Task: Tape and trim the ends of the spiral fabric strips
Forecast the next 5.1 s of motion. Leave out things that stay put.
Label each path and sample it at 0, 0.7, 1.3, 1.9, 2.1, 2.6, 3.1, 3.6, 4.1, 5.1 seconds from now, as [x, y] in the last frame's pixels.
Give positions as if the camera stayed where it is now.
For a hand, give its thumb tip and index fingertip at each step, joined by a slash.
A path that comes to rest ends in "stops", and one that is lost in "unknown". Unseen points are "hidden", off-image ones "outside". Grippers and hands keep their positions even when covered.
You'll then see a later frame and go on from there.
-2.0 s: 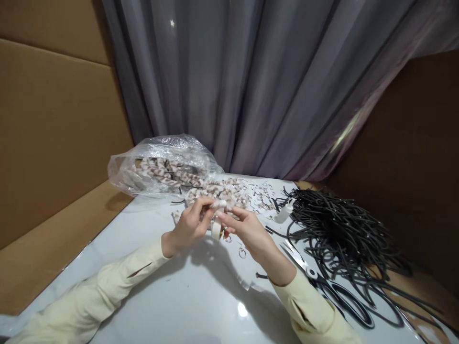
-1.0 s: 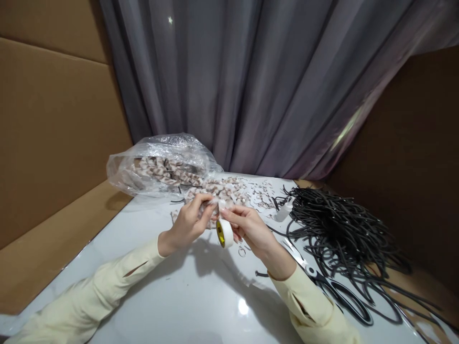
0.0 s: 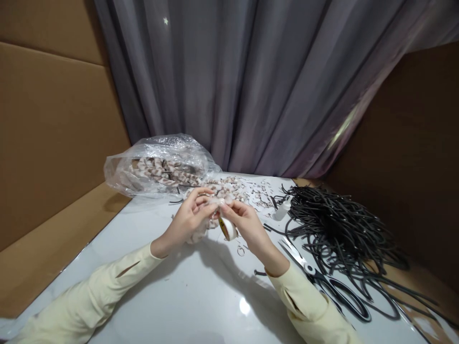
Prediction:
white tape roll with yellow core: [227, 227] [219, 231] [221, 249] [221, 251] [219, 251] [233, 233] [232, 212] [235, 207] [235, 212] [220, 243]
fluffy white and brown spiral fabric strip: [201, 229] [193, 242] [180, 229] [180, 227] [179, 227] [179, 228] [179, 229] [179, 231] [179, 229] [209, 221]
left hand: [219, 202]/[215, 194] [222, 207]/[220, 214] [225, 225]/[225, 233] [224, 218]/[218, 228] [224, 219]/[220, 227] [224, 220]/[220, 231] [226, 222]/[226, 225] [228, 232]/[228, 235] [227, 226]/[224, 220] [215, 207]/[211, 211]
right hand: [221, 203]/[219, 214] [227, 209]/[229, 207] [225, 234]/[231, 233] [228, 219]/[223, 220] [232, 244]/[216, 235] [230, 220]/[220, 221] [241, 208]/[229, 201] [240, 202]/[230, 196] [246, 206]/[232, 200] [235, 246]/[208, 237]

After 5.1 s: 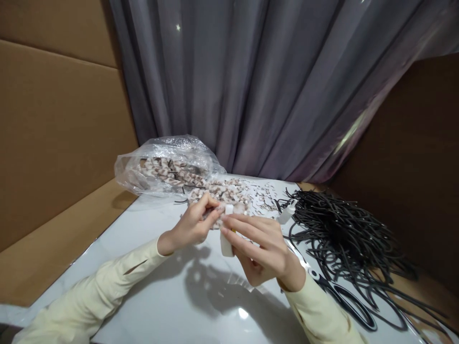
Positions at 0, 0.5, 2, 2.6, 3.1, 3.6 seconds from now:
white tape roll with yellow core: [227, 242] [227, 243] [226, 233] [230, 228] [226, 207] [228, 204]
fluffy white and brown spiral fabric strip: [216, 221] [218, 220] [197, 248] [201, 262] [201, 263] [197, 259]
left hand: [222, 208]/[217, 211] [221, 215]/[221, 216] [229, 212]/[219, 218] [229, 209]/[230, 225] [231, 214]/[229, 219] [226, 215]/[220, 214]
right hand: [241, 246]/[216, 236] [234, 212]/[226, 209] [243, 226]/[231, 228] [231, 224]/[234, 233] [248, 229]/[232, 229] [232, 217]/[230, 210]

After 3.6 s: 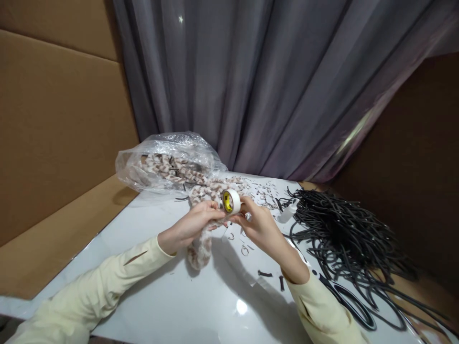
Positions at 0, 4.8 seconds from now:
white tape roll with yellow core: [231, 202] [229, 251]
fluffy white and brown spiral fabric strip: [199, 256] [207, 261]
left hand: [229, 213]/[223, 212] [244, 245]/[249, 239]

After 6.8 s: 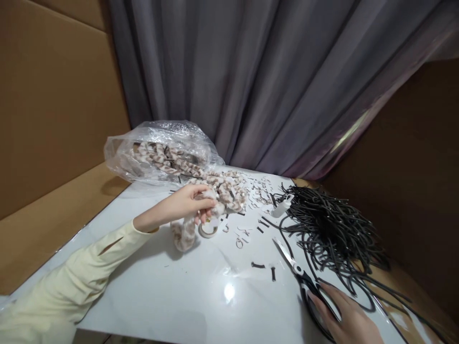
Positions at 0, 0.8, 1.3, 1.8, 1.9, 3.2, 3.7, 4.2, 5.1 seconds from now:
fluffy white and brown spiral fabric strip: [185, 237] [210, 206] [233, 191] [229, 195] [229, 196] [215, 240] [215, 240] [217, 241] [220, 242]
left hand: [221, 205]/[214, 206] [208, 189]/[214, 186] [206, 177]/[214, 173] [189, 165]/[195, 163] [188, 165]/[196, 163] [222, 195]/[233, 200] [227, 202]/[238, 212] [229, 211]/[241, 218] unknown
right hand: [304, 287]/[307, 282] [237, 196]/[232, 193] [272, 188]/[272, 181] unknown

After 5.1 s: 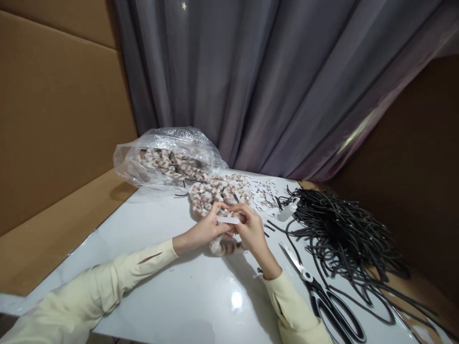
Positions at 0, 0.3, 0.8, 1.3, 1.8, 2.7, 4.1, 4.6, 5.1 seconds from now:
fluffy white and brown spiral fabric strip: [224, 247] [226, 247] [223, 245] [224, 245] [225, 243] [220, 251] [219, 247] [216, 242] [226, 221]
right hand: [234, 218]/[230, 214] [231, 215]/[240, 214] [231, 215]/[236, 209] [232, 213]/[230, 208] [232, 215]/[233, 214] [233, 220]/[225, 213] [232, 225]/[231, 219] [232, 212]/[223, 214] [236, 209]/[238, 210]

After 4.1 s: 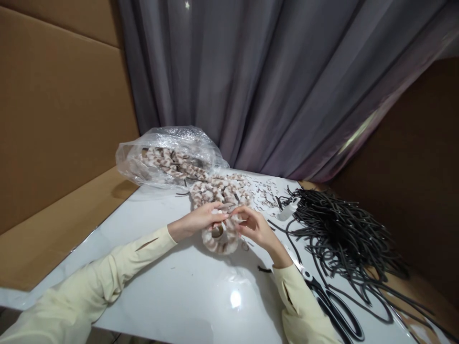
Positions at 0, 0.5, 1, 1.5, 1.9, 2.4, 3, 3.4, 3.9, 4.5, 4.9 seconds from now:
fluffy white and brown spiral fabric strip: [221, 246] [217, 240] [227, 220] [223, 224] [220, 230] [223, 237] [223, 236] [226, 241] [230, 235] [231, 242] [235, 244]
left hand: [233, 215]/[229, 215] [231, 203]/[221, 208] [226, 211]/[229, 200] [233, 212]/[228, 214] [244, 217]/[230, 224] [245, 208]/[239, 220] [242, 207]/[228, 207] [241, 211]/[232, 212] [242, 209]/[229, 213] [243, 219]/[236, 230] [249, 220]/[243, 236]
right hand: [234, 224]/[233, 218] [234, 211]/[225, 212] [237, 208]/[240, 209] [241, 206]/[242, 207] [237, 212]/[238, 212] [237, 213]/[240, 195] [243, 196]/[243, 209] [241, 214]/[237, 221] [243, 220]/[240, 222] [242, 225]/[242, 223] [245, 224]/[244, 222]

